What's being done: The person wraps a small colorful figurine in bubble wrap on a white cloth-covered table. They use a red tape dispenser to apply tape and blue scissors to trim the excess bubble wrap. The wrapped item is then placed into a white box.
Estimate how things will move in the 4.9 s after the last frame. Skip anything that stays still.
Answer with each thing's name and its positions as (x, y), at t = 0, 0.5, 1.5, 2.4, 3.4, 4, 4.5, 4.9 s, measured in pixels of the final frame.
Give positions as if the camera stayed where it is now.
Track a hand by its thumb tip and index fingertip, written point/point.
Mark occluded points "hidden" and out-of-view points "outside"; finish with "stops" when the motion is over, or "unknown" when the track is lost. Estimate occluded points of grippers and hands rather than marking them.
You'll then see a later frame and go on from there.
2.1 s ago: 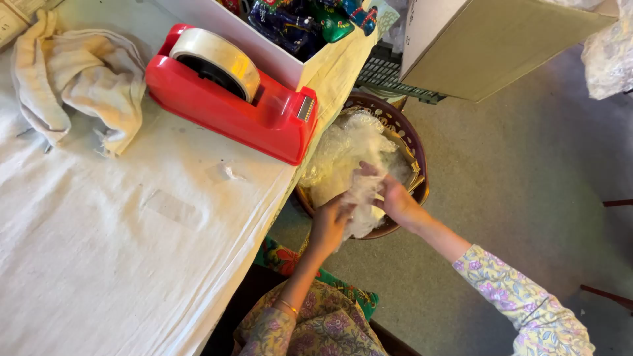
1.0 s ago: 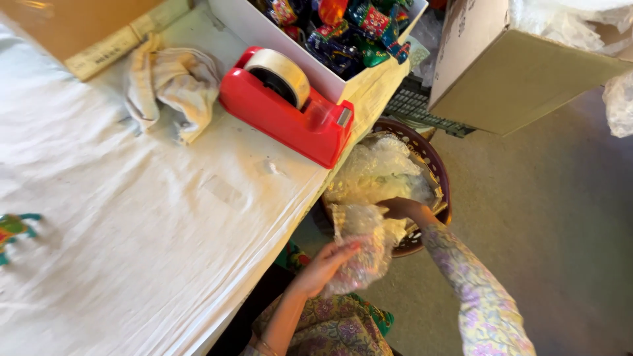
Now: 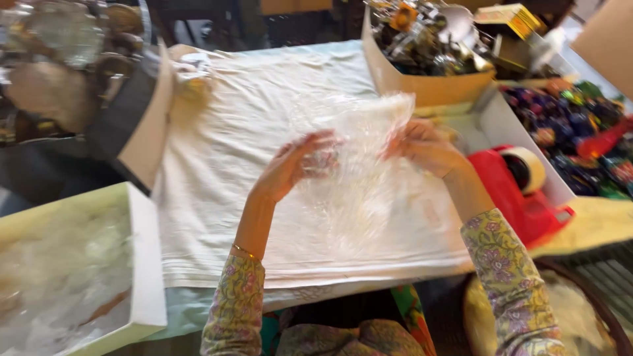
clear bubble wrap sheet: (354, 168) (333, 162) (355, 177) (345, 181) (334, 186) stops
left hand: (313, 141)/(336, 139) (297, 141)/(301, 125) (342, 168)/(339, 140) (334, 155)/(334, 155) (322, 153)/(321, 155) (327, 159)/(324, 162) (320, 151)/(318, 158) (325, 157)/(322, 161)
right hand: (395, 146)/(390, 144) (385, 145)/(381, 128) (369, 162)/(359, 160) (353, 163)/(350, 165) (337, 170)/(335, 170) (336, 163)/(336, 167) (333, 167)/(340, 178) (334, 169)/(336, 168)

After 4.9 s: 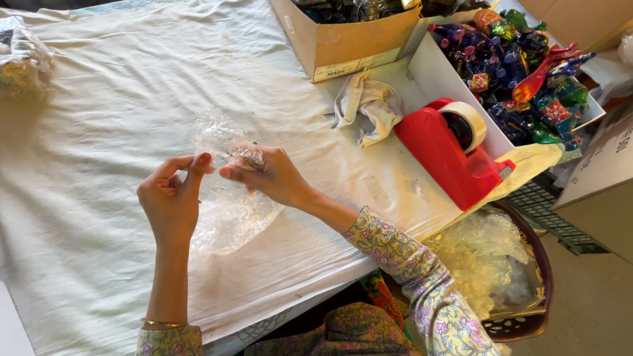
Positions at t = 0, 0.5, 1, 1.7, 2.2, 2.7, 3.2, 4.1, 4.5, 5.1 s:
clear bubble wrap sheet: (229, 188) (238, 191) (131, 155) (214, 144) (236, 147) (260, 144) (237, 165) (251, 168) (257, 162) (237, 160)
left hand: (208, 155)/(207, 159) (195, 153)/(200, 157) (68, 162)/(58, 158) (174, 155)/(158, 141) (212, 168)/(200, 157) (240, 173)/(226, 171) (230, 160)/(218, 145) (235, 177)/(214, 128) (217, 161)/(186, 119) (183, 139)/(179, 137)
right hand: (226, 170)/(231, 162) (238, 184)/(232, 175) (270, 137)/(273, 135) (236, 218)/(236, 211) (237, 223)/(233, 217) (278, 127)/(269, 113) (237, 163)/(248, 124) (290, 132)/(257, 139) (292, 126)/(292, 124) (456, 192)/(448, 193)

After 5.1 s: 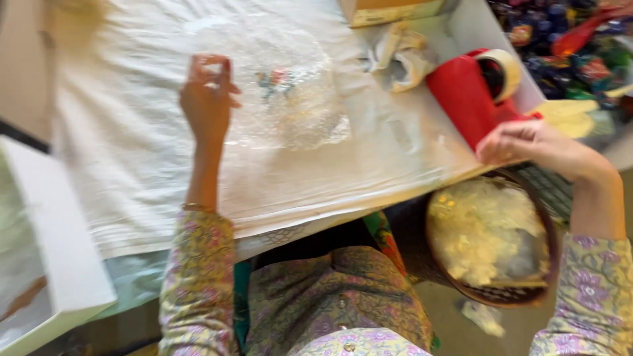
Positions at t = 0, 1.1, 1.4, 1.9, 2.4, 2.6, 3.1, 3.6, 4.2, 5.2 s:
clear bubble wrap sheet: (277, 89) (271, 92) (277, 96) (222, 84) (231, 90) (237, 86) (268, 105) (264, 107) (264, 105) (275, 91)
small teal painted elephant figurine: (275, 82) (275, 82) (275, 82) (275, 82) (275, 82) (308, 61) (286, 59) (293, 58) (298, 58) (292, 63)
left hand: (230, 60)/(226, 59) (227, 73)/(223, 69) (222, 82)/(214, 80) (178, 85)/(135, 69) (276, 103)/(217, 73) (286, 114)/(217, 70) (303, 132)/(256, 80) (177, 82)/(158, 88) (202, 103)/(187, 103) (269, 100)/(238, 60)
right hand: (492, 142)/(482, 145) (403, 240)/(412, 218) (413, 280)/(411, 274) (338, 13)/(330, 3) (287, 92)/(275, 41) (316, 67)/(309, 37) (286, 66)/(290, 54) (292, 66)/(299, 59) (296, 65)/(305, 58) (297, 68)/(295, 55)

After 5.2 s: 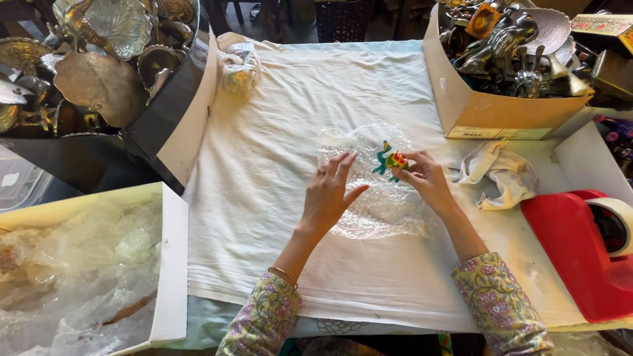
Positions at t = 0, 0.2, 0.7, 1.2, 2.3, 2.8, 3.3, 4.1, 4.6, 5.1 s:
clear bubble wrap sheet: (374, 184) (375, 181) (375, 181) (377, 175) (376, 170) (373, 166) (375, 168) (373, 169) (364, 176) (361, 175)
small teal painted elephant figurine: (392, 161) (386, 180) (381, 194) (384, 195) (393, 198) (391, 198) (385, 196) (386, 193) (381, 196) (379, 195)
left hand: (366, 191)/(350, 155) (374, 195)/(348, 149) (374, 204)/(369, 186) (385, 224)/(379, 207) (385, 213)/(388, 190) (379, 216)/(382, 185) (375, 209)/(380, 179) (368, 195)/(364, 191) (342, 181)/(331, 164) (373, 194)/(371, 186)
right hand: (397, 169)/(397, 157) (394, 186)/(390, 173) (387, 194)/(383, 183) (393, 188)/(389, 179) (404, 190)/(414, 192) (383, 213)/(387, 186) (390, 213)/(383, 178) (393, 205)/(388, 187) (395, 199)/(394, 189) (407, 175)/(389, 177)

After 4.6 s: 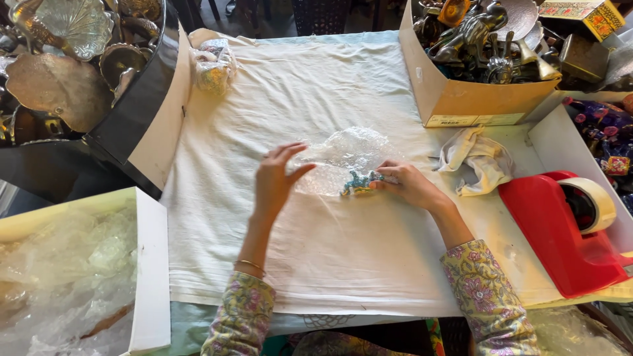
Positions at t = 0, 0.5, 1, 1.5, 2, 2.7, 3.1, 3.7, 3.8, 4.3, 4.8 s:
clear bubble wrap sheet: (343, 165) (339, 164) (341, 170) (342, 173) (338, 172) (340, 170) (347, 171) (355, 174) (359, 178) (364, 181) (365, 182)
small teal painted elephant figurine: (361, 184) (358, 184) (355, 187) (356, 184) (362, 180) (358, 182) (367, 196) (369, 202) (366, 194) (368, 190) (368, 174)
left hand: (320, 171)/(309, 155) (351, 182)/(350, 174) (346, 181)/(345, 173) (314, 183)/(307, 171) (366, 197)/(358, 167) (357, 190)/(348, 159) (366, 200)/(358, 193) (369, 213)/(361, 205) (374, 235)/(365, 226) (367, 221)/(349, 175) (369, 231)/(335, 173)
right hand: (375, 186)/(374, 176) (384, 162)/(367, 164) (379, 176)/(380, 167) (381, 179)/(383, 175) (378, 178)/(386, 170) (366, 189)/(364, 154) (380, 202)/(378, 185) (375, 172)/(366, 169) (377, 169)/(369, 165) (370, 211)/(361, 180) (371, 192)/(364, 160)

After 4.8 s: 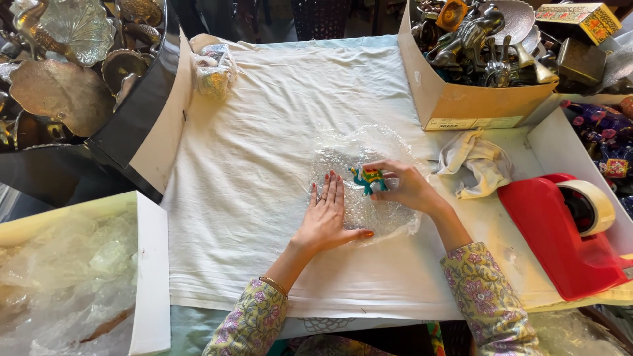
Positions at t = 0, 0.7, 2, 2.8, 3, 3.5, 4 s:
clear bubble wrap sheet: (366, 186) (365, 185) (377, 174) (379, 156) (382, 151) (373, 150) (374, 147)
small teal painted elephant figurine: (369, 178) (369, 180) (370, 183) (372, 170) (378, 165) stops
left hand: (370, 235)/(336, 177) (369, 236)/(334, 176) (346, 209)/(344, 161) (325, 140)/(321, 143) (331, 150)/(321, 137) (335, 159)/(313, 134) (376, 176)/(369, 144)
right hand: (372, 196)/(364, 164) (373, 200)/(364, 167) (438, 229)/(405, 191) (416, 173)/(410, 180) (420, 162)/(413, 168) (415, 153)/(416, 159) (433, 154)/(407, 147)

